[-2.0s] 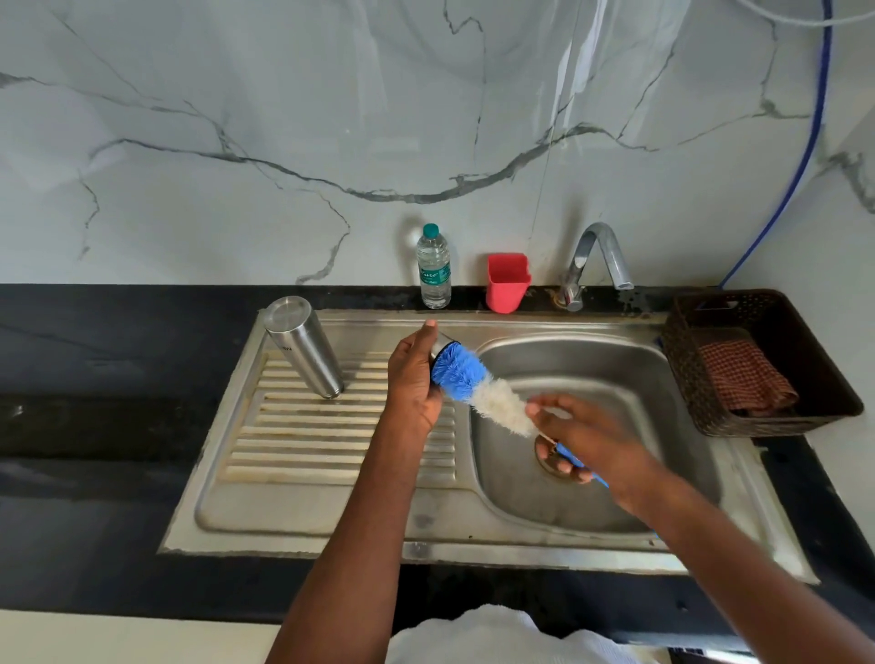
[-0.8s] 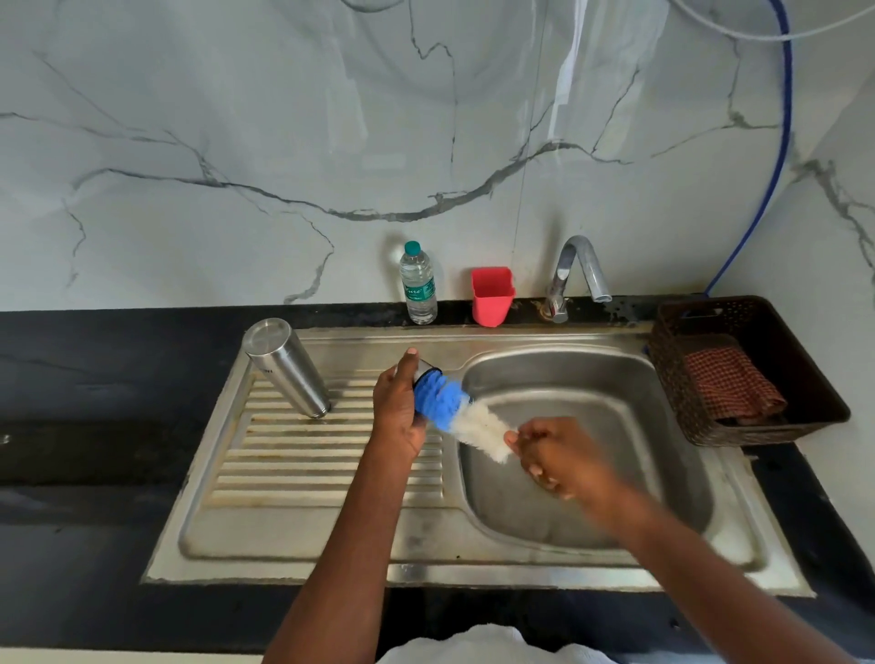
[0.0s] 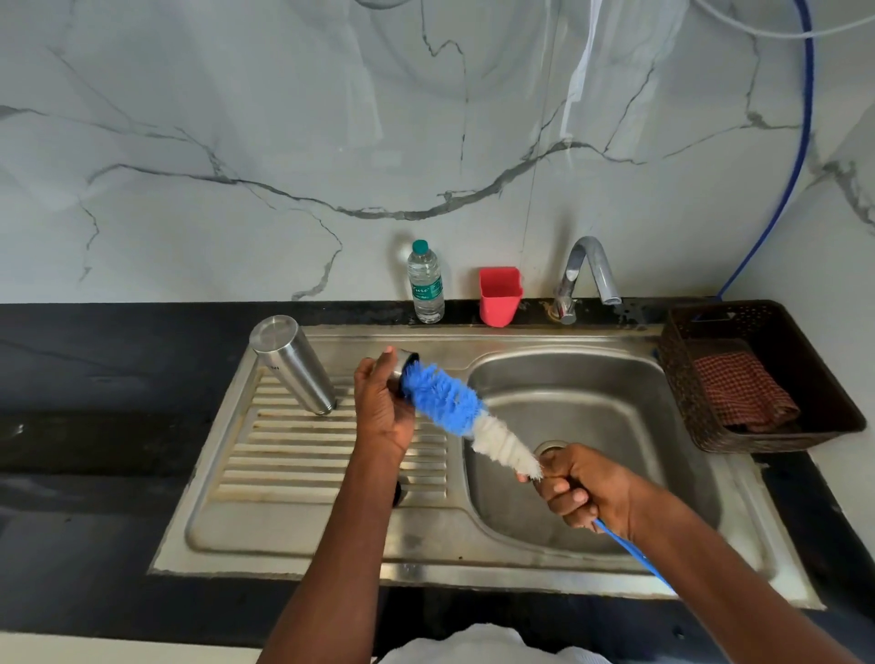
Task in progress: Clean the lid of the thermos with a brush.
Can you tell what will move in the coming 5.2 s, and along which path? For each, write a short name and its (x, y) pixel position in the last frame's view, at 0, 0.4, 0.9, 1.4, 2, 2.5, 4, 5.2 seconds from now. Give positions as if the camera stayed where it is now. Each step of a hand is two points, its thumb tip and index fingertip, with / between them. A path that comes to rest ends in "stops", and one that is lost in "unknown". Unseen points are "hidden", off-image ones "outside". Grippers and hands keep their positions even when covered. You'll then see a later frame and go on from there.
blue and white bottle brush: (509, 448) (542, 420) (503, 424) (497, 435) (504, 418) (511, 421) (511, 391) (532, 432)
steel thermos cup lid: (402, 372) (401, 385) (418, 380) (422, 390) (443, 381) (442, 373) (451, 356) (471, 363)
left hand: (404, 352)/(387, 364) (393, 365)/(409, 371) (411, 356)/(432, 366) (420, 348)/(437, 354) (441, 356)/(444, 368) (444, 358)/(460, 358) (385, 345)/(451, 347) (467, 366)/(480, 375)
right hand: (544, 483)/(525, 482) (556, 453)/(550, 410) (517, 451)/(506, 408) (518, 469)/(503, 416) (520, 453)/(509, 400) (531, 461)/(520, 407) (523, 422)/(522, 418) unknown

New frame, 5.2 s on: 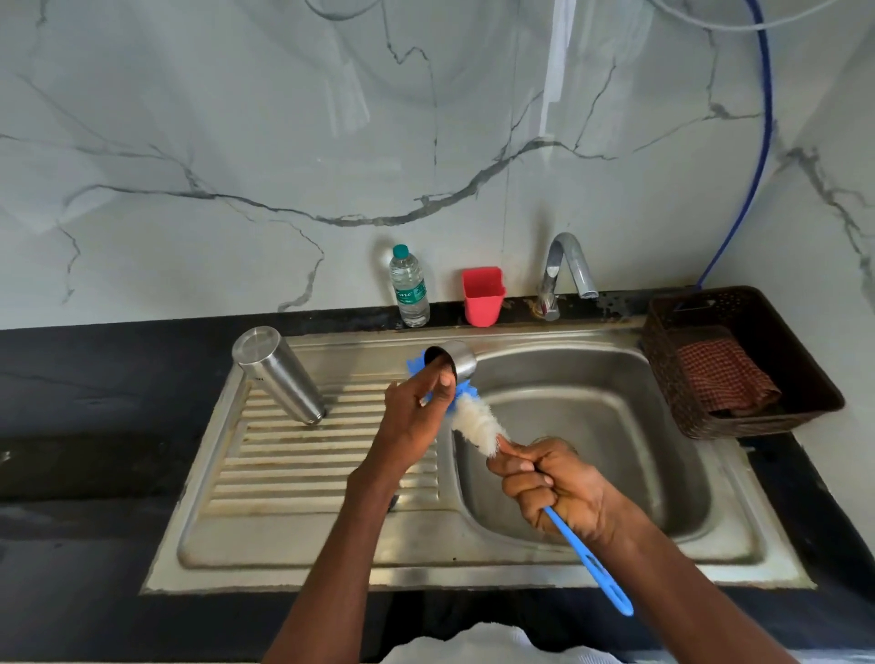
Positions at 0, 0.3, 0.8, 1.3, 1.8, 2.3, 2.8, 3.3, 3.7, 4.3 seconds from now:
blue and white bottle brush: (516, 428) (522, 437) (528, 428) (560, 431) (517, 435) (491, 441) (499, 416) (455, 451) (515, 429) (496, 446)
steel thermos cup lid: (451, 363) (419, 373) (461, 390) (486, 387) (480, 364) (404, 394) (427, 410) (402, 361) (406, 376) (422, 379)
left hand: (445, 365)/(461, 374) (396, 343)/(427, 364) (405, 362)/(460, 369) (399, 346)/(470, 367) (470, 374)/(481, 395) (377, 366)/(429, 365) (407, 386)/(424, 429) (391, 357)/(432, 369) (347, 365)/(410, 361) (382, 345)/(433, 362)

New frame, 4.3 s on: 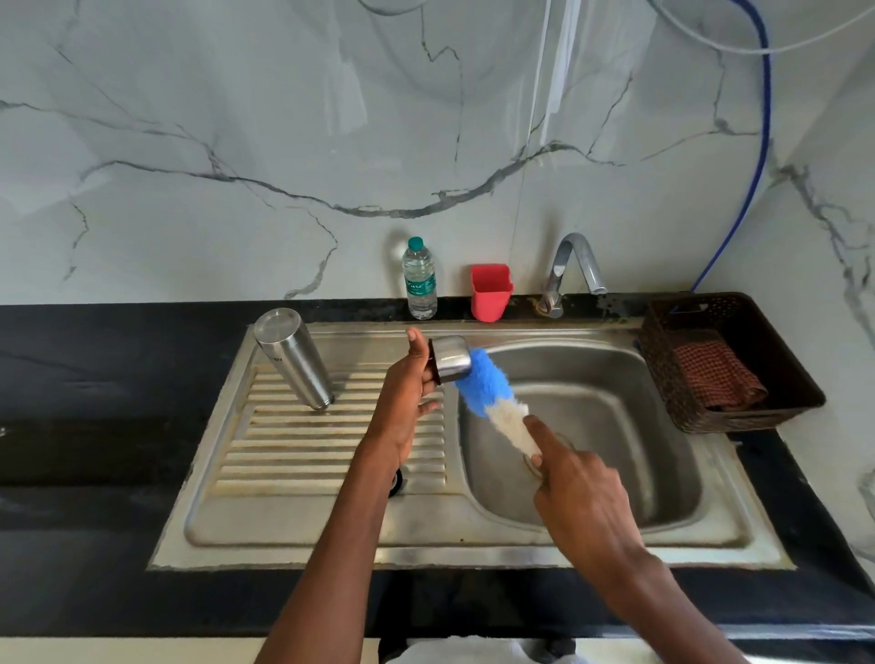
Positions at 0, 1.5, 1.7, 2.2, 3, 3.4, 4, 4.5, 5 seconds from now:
blue and white bottle brush: (515, 426) (471, 420) (476, 414) (475, 418) (493, 427) (513, 400) (513, 392) (535, 390) (500, 408)
steel thermos cup lid: (450, 359) (377, 382) (373, 382) (364, 384) stops
black thermos stopper: (395, 482) (395, 482) (395, 482) (395, 482) (391, 421) (429, 370) (442, 359) (446, 368) (431, 342)
left hand: (413, 326)/(454, 347) (400, 391)/(372, 384) (385, 390)/(369, 375) (370, 410)/(369, 382) (415, 438)/(403, 410) (406, 340)/(442, 364) (451, 343)/(441, 352) (450, 375)/(452, 350) (439, 359)/(422, 322)
right hand: (549, 464)/(531, 401) (491, 441)/(477, 415) (495, 437)/(481, 411) (488, 435)/(478, 415) (503, 453)/(499, 424) (527, 436)/(526, 391) (530, 419)/(514, 373) (552, 396)/(539, 393) (514, 433)/(523, 439)

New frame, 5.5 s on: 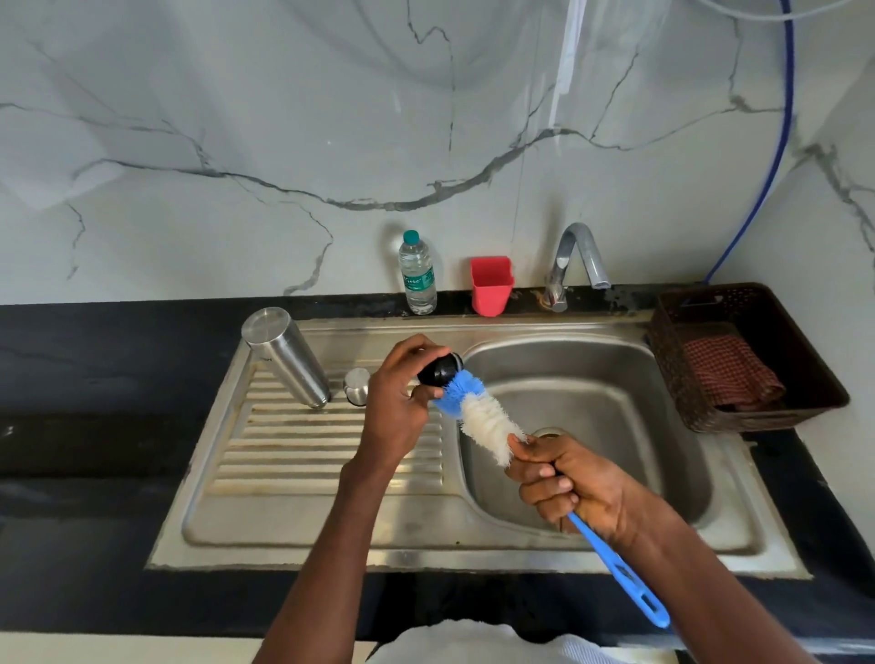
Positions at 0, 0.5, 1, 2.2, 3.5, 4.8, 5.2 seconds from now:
blue and white bottle brush: (494, 429) (495, 429) (506, 407) (516, 404) (493, 428) (498, 424) (502, 415)
black thermos stopper: (439, 370) (442, 374) (440, 370) (441, 375) (438, 371) (436, 379) (420, 391)
left hand: (431, 393)/(441, 348) (424, 396)/(444, 353) (447, 380)/(447, 357) (442, 391)/(439, 356) (422, 391)/(428, 350) (438, 393)/(431, 364) (426, 381)/(424, 377)
right hand: (506, 448)/(521, 459) (506, 448)/(515, 455) (523, 432)/(511, 385) (526, 415)/(513, 394) (501, 447)/(494, 444) (510, 450)/(502, 411) (513, 443)/(505, 405)

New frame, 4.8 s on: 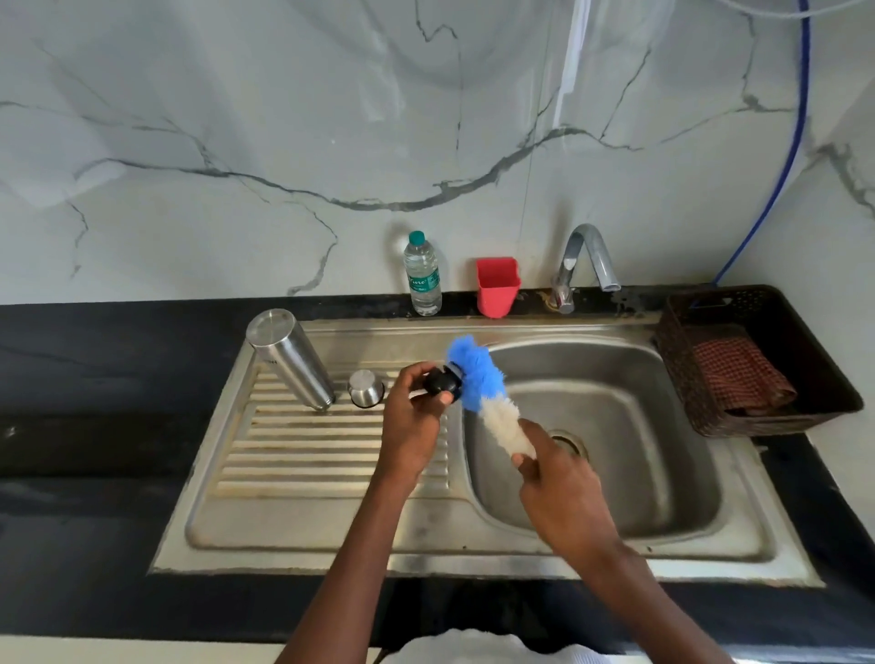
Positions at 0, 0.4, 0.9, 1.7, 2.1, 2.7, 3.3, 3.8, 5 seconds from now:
blue and white bottle brush: (507, 429) (512, 419) (507, 428) (523, 401) (534, 412) (541, 399) (517, 433) (512, 448) (469, 468)
black thermos stopper: (443, 382) (428, 394) (436, 402) (461, 385) (467, 386) (490, 386) (463, 361) (467, 398) (421, 423)
left hand: (446, 396)/(438, 367) (433, 385)/(431, 380) (421, 374)/(435, 379) (461, 388)/(455, 362) (461, 391)/(466, 369) (480, 386)/(480, 365) (462, 378)/(450, 364) (447, 425)/(463, 406) (424, 413)/(423, 419)
right hand: (519, 455)/(511, 415) (523, 448)/(514, 410) (525, 464)/(514, 411) (536, 423)/(525, 381) (546, 435)/(533, 407) (558, 422)/(547, 402) (523, 457)/(535, 462) (518, 466)/(532, 469) (479, 510)/(468, 470)

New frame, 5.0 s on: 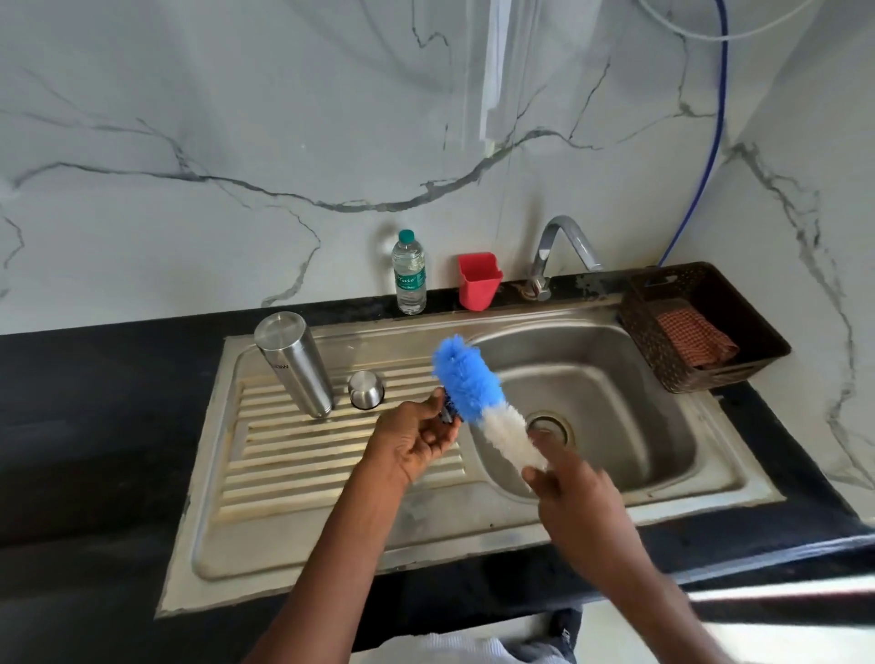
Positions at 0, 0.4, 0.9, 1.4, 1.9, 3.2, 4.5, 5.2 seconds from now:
blue and white bottle brush: (511, 437) (511, 442) (546, 431) (583, 400) (600, 411) (542, 440) (510, 446) (513, 446)
black thermos stopper: (448, 407) (456, 401) (479, 387) (514, 358) (521, 352) (393, 415) (366, 438) (362, 439)
left hand: (452, 396)/(447, 404) (442, 406)/(423, 398) (469, 388)/(450, 380) (506, 370)/(487, 366) (507, 363)/(489, 358) (395, 422)/(381, 409) (383, 449)/(359, 429) (385, 450)/(360, 427)
right hand: (528, 472)/(511, 439) (525, 473)/(520, 426) (566, 478)/(551, 414) (596, 422)/(583, 399) (610, 431)/(622, 435) (557, 463)/(563, 466) (523, 468)/(516, 466) (525, 461)/(522, 462)

